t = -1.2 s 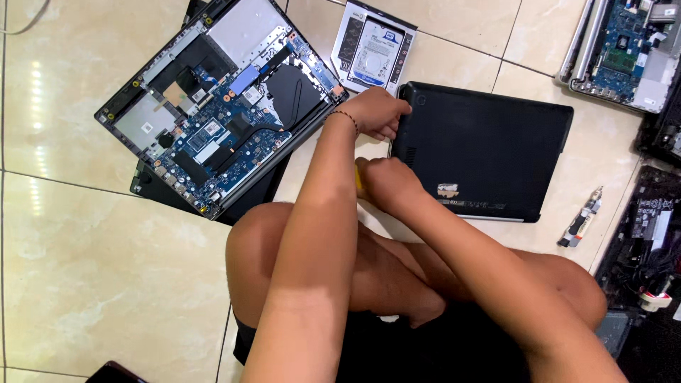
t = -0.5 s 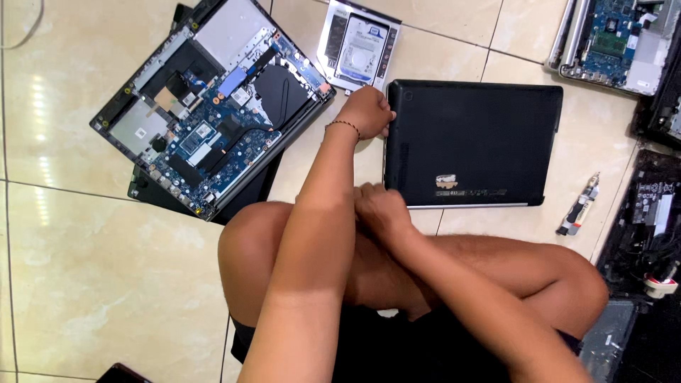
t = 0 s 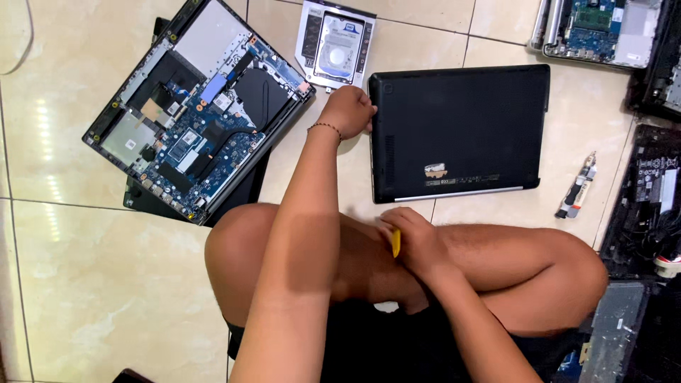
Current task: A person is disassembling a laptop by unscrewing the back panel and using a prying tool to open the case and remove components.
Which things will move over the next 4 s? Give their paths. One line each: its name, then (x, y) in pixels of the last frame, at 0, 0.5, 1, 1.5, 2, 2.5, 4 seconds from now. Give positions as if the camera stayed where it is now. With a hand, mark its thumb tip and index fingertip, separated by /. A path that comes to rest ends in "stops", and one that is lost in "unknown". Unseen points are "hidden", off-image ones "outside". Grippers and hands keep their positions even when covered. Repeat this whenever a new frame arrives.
yellow plastic prying tool: (396, 243) (370, 211) (380, 215) (585, 271) (515, 250) (435, 216) hidden
black laptop back panel: (459, 132) (459, 132) (459, 132) (459, 132) (459, 132) (459, 132) (482, 145)
left hand: (373, 111)/(373, 116) (388, 126)/(371, 111) (389, 113)/(373, 96) (400, 172)/(401, 151) (420, 178)/(419, 170) (433, 167)/(432, 156) (384, 80)/(417, 55)
right hand: (379, 225)/(382, 220) (379, 212)/(385, 215) (397, 211)/(398, 208) (576, 276)/(608, 273) (509, 250)/(521, 244) (431, 215)/(429, 216) (507, 160)/(507, 164)

